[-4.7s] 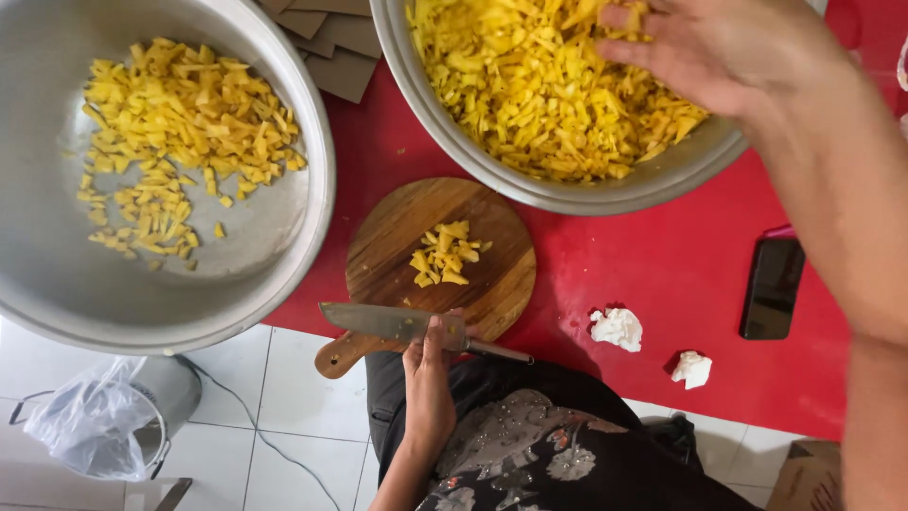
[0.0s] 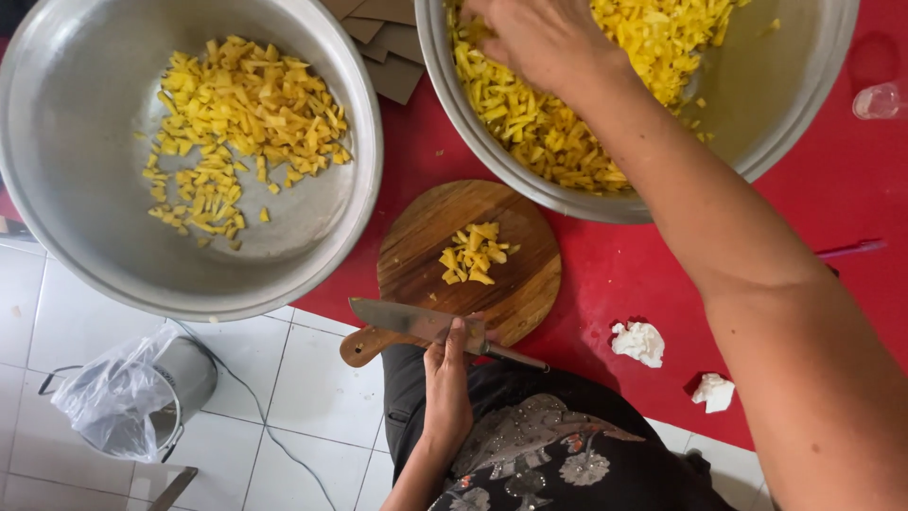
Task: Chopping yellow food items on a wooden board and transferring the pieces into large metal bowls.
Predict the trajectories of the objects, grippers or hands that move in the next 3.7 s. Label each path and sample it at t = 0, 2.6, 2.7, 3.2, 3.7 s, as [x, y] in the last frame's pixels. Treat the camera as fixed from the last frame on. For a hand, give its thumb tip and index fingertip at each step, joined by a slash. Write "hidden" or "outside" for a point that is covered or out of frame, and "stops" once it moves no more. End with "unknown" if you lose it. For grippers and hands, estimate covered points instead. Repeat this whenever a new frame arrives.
large kitchen knife: [437, 328] [447, 315] [452, 314] [455, 308] [448, 317]
large heap of chopped yellow fruit: [582, 85] [575, 68] [571, 73] [573, 70] [574, 77]
left hand: [457, 320]/[482, 316] [467, 312]/[491, 309] [470, 310]/[495, 307] [476, 303]/[500, 303] [466, 312]/[494, 310]
right hand: [487, 60]/[470, 30] outside/[714, 2] [703, 22]/[692, 42] [676, 3]/[650, 28] outside/[679, 7]

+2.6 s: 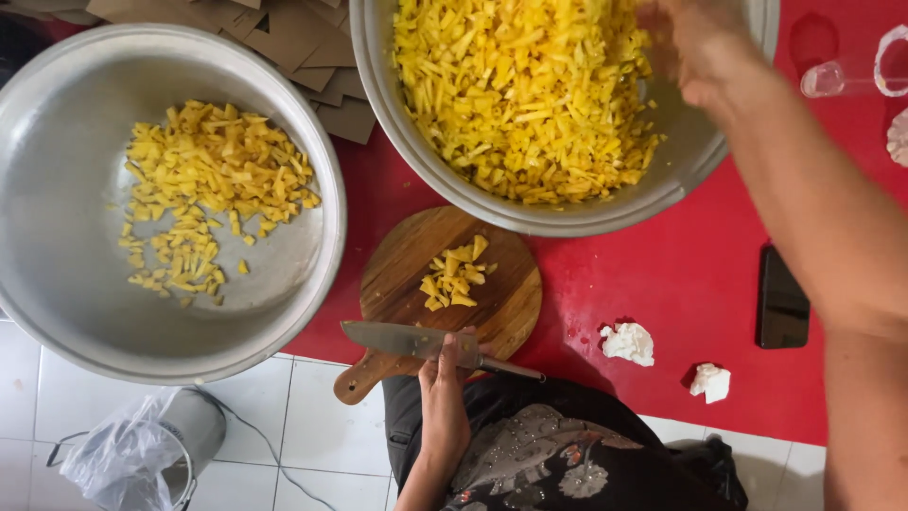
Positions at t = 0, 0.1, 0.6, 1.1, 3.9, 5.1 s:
large heap of chopped yellow fruit: [522, 88] [521, 92] [518, 91] [511, 104] stops
right hand: [651, 7]/[641, 11] [637, 30]/[632, 48] [603, 20]/[586, 43] [615, 10]/[601, 27] unknown

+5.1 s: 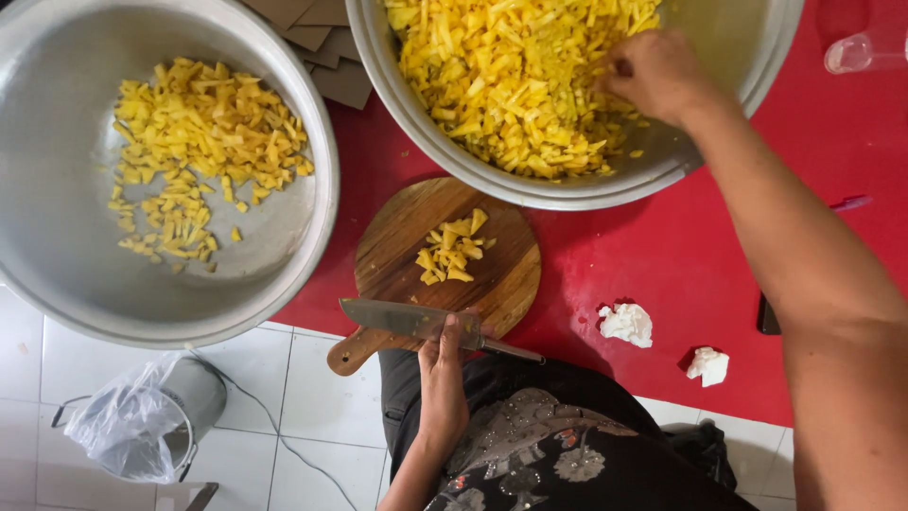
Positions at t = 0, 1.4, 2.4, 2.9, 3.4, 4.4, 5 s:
long yellow fruit strip: hidden [541, 161] [486, 283] stops
right hand: [595, 88]/[604, 71] [545, 174]/[541, 165] [547, 90]/[537, 94] outside outside outside/[536, 5] [522, 24]/[526, 17]

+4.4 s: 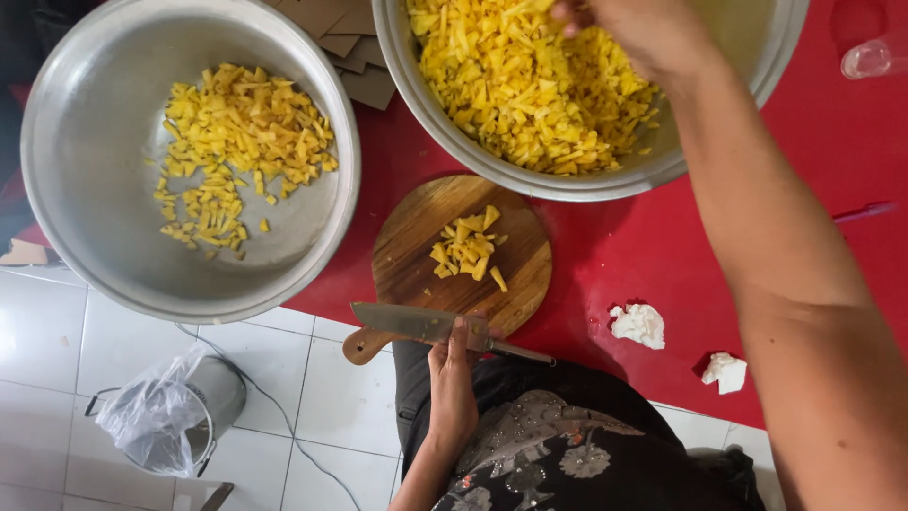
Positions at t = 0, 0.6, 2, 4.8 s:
large kitchen knife: [441, 328] [440, 329] [434, 331] [441, 304]
large heap of chopped yellow fruit: [525, 78] [525, 78] [525, 78] [517, 61]
thin yellow fruit sliver: hidden [553, 9] [513, 227] [513, 227]
left hand: [458, 320]/[483, 314] [458, 322]/[484, 317] [451, 323]/[478, 324] [459, 296]/[484, 295]
right hand: outside/[547, 11] [534, 29]/[537, 22] [566, 122]/[554, 121] outside

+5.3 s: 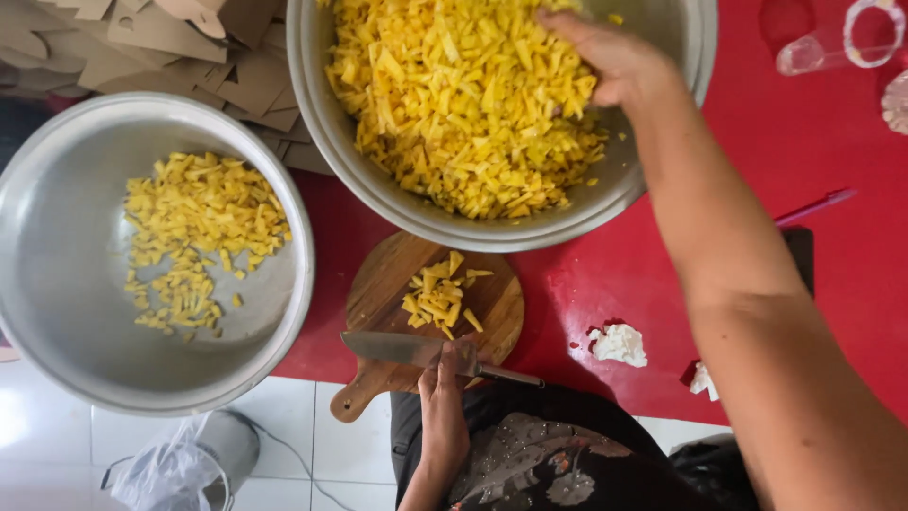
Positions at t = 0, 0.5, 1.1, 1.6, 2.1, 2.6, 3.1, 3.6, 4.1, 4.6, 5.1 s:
large kitchen knife: [428, 352] [428, 355] [421, 360] [425, 366] [426, 367] [425, 369] [425, 376] [423, 374] stops
large heap of chopped yellow fruit: [465, 102] [458, 114] [463, 116] [495, 110] [495, 110] [495, 110] [495, 110] [493, 87] [497, 111] [477, 124] [481, 136]
left hand: [451, 360]/[452, 338] [445, 350]/[459, 344] [437, 351]/[465, 345] [442, 359]/[467, 350] [441, 361]/[465, 352] [442, 363]/[465, 354] [440, 367]/[458, 364] [436, 367]/[454, 364] [433, 358]/[459, 349] stops
right hand: [529, 15]/[515, 39] [449, 18]/[472, 9] [474, 118]/[441, 94] [576, 52]/[593, 53] [625, 24]/[613, 29] [572, 43]/[576, 36] [449, 300]/[441, 297] [435, 191]/[406, 168] [473, 126]/[441, 102] [546, 91]/[525, 78] [464, 107]/[465, 109]

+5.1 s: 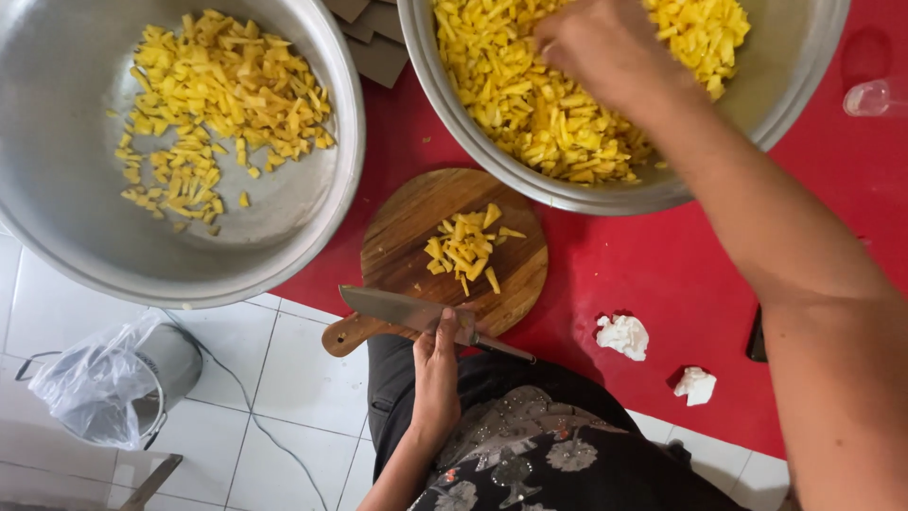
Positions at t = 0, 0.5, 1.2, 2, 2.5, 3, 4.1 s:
large heap of chopped yellow fruit: [582, 82] [582, 82] [582, 82] [583, 87] [553, 80] [562, 73] [562, 73]
yellow fruit wedge: [542, 57] [498, 121] [436, 213] stops
small yellow fruit piece: hidden hidden [609, 71] [435, 283] stops
right hand: [546, 52]/[545, 55] [495, 230]/[480, 225] [593, 91]/[611, 70] [524, 146]/[503, 128] [695, 50]/[683, 22] unknown

